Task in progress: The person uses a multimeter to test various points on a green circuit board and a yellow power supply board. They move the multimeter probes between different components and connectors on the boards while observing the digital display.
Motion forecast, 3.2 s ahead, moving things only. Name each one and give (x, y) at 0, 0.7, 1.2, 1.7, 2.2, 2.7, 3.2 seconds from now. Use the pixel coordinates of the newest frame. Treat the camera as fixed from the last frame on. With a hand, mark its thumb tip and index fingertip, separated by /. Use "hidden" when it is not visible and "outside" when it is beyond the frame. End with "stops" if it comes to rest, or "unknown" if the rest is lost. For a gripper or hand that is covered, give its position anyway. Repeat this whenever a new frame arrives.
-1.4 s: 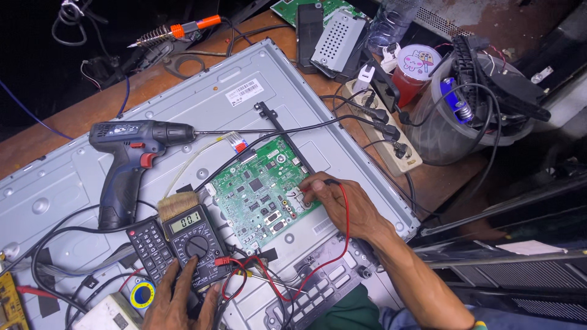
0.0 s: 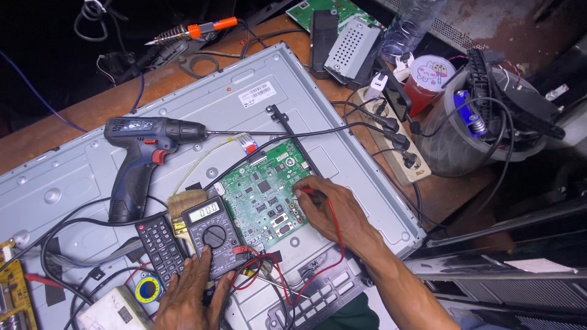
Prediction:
red multimeter probe: (310, 192) (310, 195) (308, 195) (308, 194) (307, 194) (310, 193) (296, 195)
right hand: (299, 193)/(295, 194) (303, 198)/(295, 192) (303, 198)/(294, 195) (302, 197)/(295, 196) (301, 196)/(295, 195) (302, 194)/(295, 192) (289, 199)/(281, 187)

